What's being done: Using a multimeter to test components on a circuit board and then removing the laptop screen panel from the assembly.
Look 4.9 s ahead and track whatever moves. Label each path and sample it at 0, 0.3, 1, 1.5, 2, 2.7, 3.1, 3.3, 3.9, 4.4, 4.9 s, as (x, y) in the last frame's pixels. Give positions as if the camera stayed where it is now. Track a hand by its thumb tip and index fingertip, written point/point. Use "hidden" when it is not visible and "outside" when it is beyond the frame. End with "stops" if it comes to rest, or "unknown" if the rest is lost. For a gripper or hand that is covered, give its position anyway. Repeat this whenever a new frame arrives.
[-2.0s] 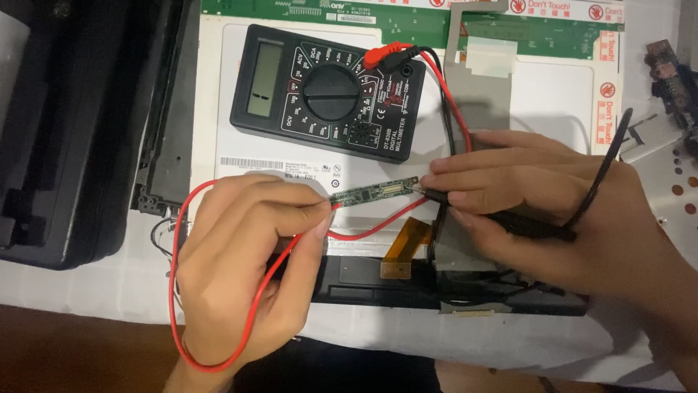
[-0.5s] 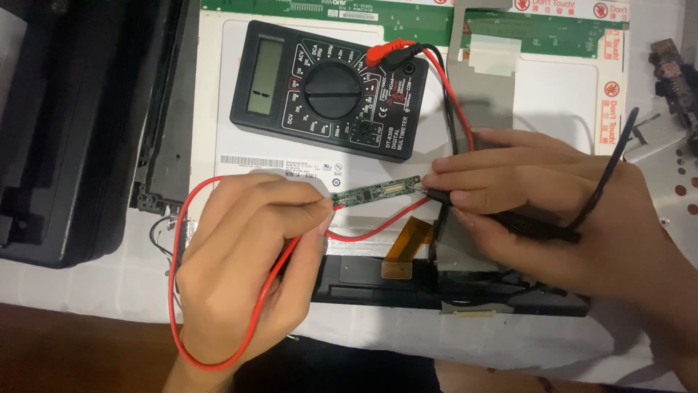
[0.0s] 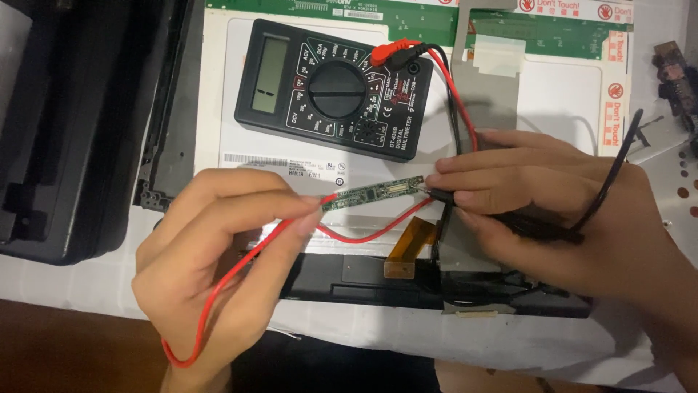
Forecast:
black multimeter probe with lead: (510, 219) (510, 219) (510, 220) (508, 220) (509, 222) (497, 217) stops
left hand: (319, 210)/(310, 201) (301, 199)/(301, 195) (316, 201)/(310, 206) (316, 201)/(309, 210) (313, 198)/(309, 208) (315, 197)/(311, 207) (314, 199)/(312, 205) (314, 199)/(312, 205) (309, 203)/(312, 215) (309, 203)/(312, 215) (314, 208)/(316, 212)
right hand: (460, 218)/(460, 208) (458, 217)/(460, 211) (460, 217)/(460, 209) (461, 217)/(460, 209) (463, 223)/(457, 208) (449, 217)/(434, 193) (454, 216)/(435, 191) (455, 216)/(435, 191) (454, 219)/(426, 187) (451, 216)/(438, 196) (453, 218)/(437, 197)

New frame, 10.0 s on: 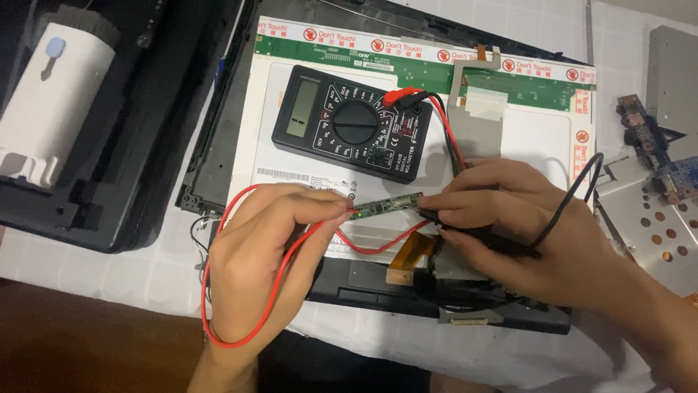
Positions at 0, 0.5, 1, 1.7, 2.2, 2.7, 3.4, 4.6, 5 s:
red multimeter probe with lead: (321, 223) (318, 223) (318, 225) (309, 228) stops
left hand: (338, 216)/(339, 213) (339, 213)/(339, 213) (338, 217)/(339, 214) (322, 215)/(329, 220) (314, 213)/(323, 218) stops

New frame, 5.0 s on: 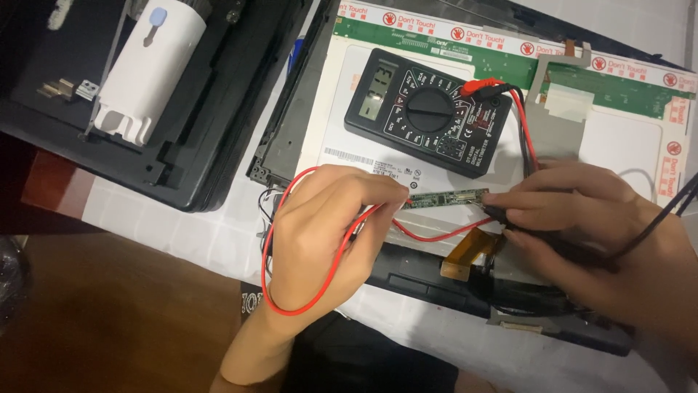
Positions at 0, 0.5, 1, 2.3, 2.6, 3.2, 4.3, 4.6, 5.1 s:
left hand: (384, 194)/(399, 201) (384, 193)/(394, 201) (376, 193)/(396, 201) (366, 193)/(390, 203) (368, 189)/(388, 196) (365, 190)/(390, 198) (365, 197)/(395, 199) (367, 195)/(396, 199) (375, 190)/(398, 197)
right hand: (514, 236)/(509, 213) (519, 234)/(517, 209) (517, 231)/(518, 217) (541, 238)/(520, 198) (542, 240)/(517, 198) (537, 241)/(514, 201) (540, 245)/(514, 205) (533, 243)/(513, 205) (536, 244)/(522, 208)

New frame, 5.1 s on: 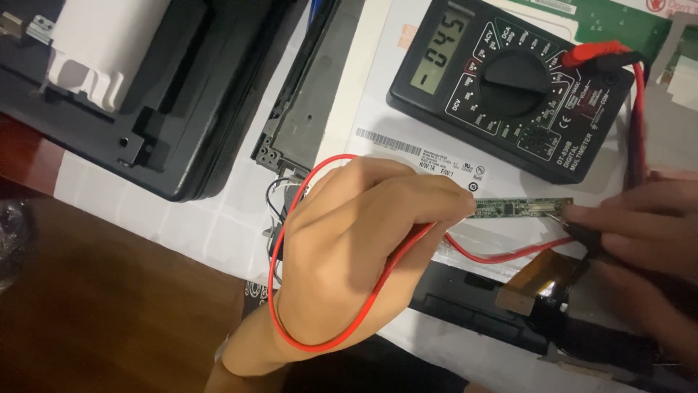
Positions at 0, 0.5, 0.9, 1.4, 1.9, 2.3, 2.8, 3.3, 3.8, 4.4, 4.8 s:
left hand: (427, 197)/(460, 213) (423, 189)/(459, 210) (423, 189)/(460, 210) (422, 190)/(458, 211) (412, 191)/(456, 212) (412, 191)/(456, 212) (415, 192)/(455, 214) (429, 190)/(455, 211) (434, 195)/(465, 206) (444, 193)/(466, 205) (428, 191)/(467, 206)
right hand: (608, 265)/(598, 221) (605, 265)/(572, 213) (609, 262)/(590, 221) (606, 261)/(584, 219) (607, 270)/(602, 226) (604, 264)/(578, 216) (605, 268)/(591, 216) (611, 268)/(597, 233) (613, 274)/(607, 231) (609, 270)/(595, 219) (608, 270)/(603, 224)

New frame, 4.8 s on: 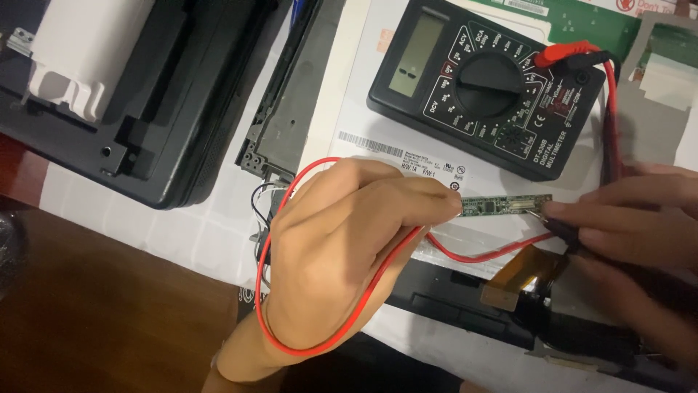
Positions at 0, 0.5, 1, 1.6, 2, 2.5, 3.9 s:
black multimeter probe with lead: (612, 262) (612, 261) (612, 261) (613, 261) (622, 267) (643, 273) (635, 265)
left hand: (410, 193)/(446, 207) (412, 193)/(445, 211) (403, 198)/(446, 207) (416, 191)/(443, 210) (444, 204)/(453, 210) (440, 210)/(461, 220) (456, 214)/(461, 211)
right hand: (590, 266)/(583, 221) (593, 267)/(589, 225) (595, 266)/(583, 222) (593, 266)/(584, 221) (577, 256)/(574, 235) (583, 266)/(590, 238) (581, 266)/(582, 235)

